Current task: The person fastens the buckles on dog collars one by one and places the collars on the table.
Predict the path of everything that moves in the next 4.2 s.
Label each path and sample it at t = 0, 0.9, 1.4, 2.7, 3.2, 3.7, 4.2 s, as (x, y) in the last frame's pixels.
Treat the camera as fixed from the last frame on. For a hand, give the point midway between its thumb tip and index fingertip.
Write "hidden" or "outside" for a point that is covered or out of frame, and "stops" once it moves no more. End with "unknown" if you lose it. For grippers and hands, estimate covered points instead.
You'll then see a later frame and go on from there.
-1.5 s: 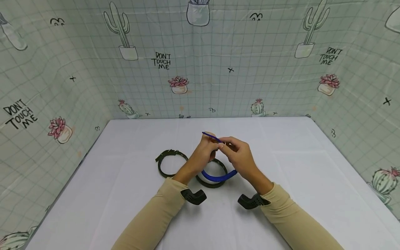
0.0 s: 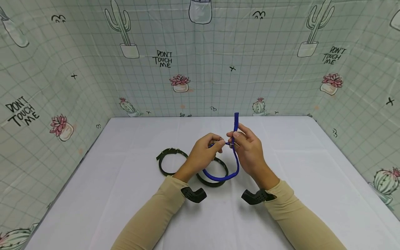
blue dog collar: (222, 158) (218, 157) (217, 152) (221, 156) (222, 157) (222, 153) (222, 152)
left hand: (225, 141) (225, 141) (225, 140) (224, 138) (223, 137) (216, 130) (215, 129)
right hand: (235, 128) (235, 129) (235, 137) (225, 140) (224, 141) (227, 140) (229, 139)

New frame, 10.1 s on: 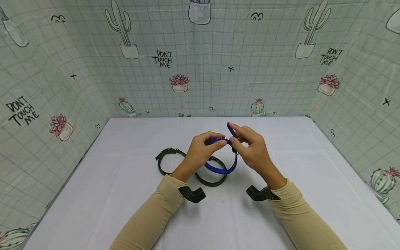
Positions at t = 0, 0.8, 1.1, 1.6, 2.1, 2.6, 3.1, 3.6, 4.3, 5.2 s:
right hand: (232, 132) (234, 135) (234, 135) (230, 136) (230, 136) (230, 139) stops

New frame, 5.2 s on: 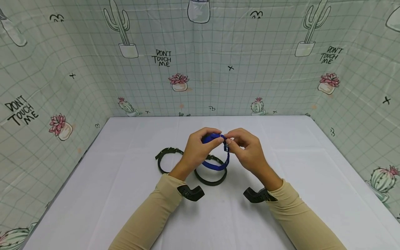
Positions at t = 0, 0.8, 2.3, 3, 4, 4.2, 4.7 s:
blue dog collar: (216, 152) (216, 150) (225, 151) (233, 153) (240, 158) (242, 158) (247, 159)
left hand: (223, 135) (220, 132) (220, 133) (223, 140) (227, 148) (229, 149) (235, 153)
right hand: (227, 140) (228, 138) (236, 143) (242, 142) (245, 148) (247, 148) (251, 149)

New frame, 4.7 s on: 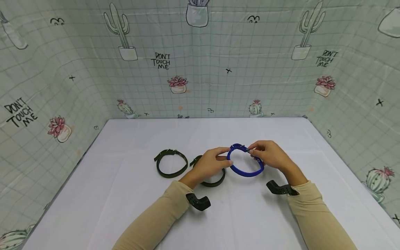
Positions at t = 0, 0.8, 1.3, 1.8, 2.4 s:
blue dog collar: (245, 160) (251, 165) (252, 167) stops
left hand: (233, 155) (241, 162) (245, 164) (246, 166) (240, 162)

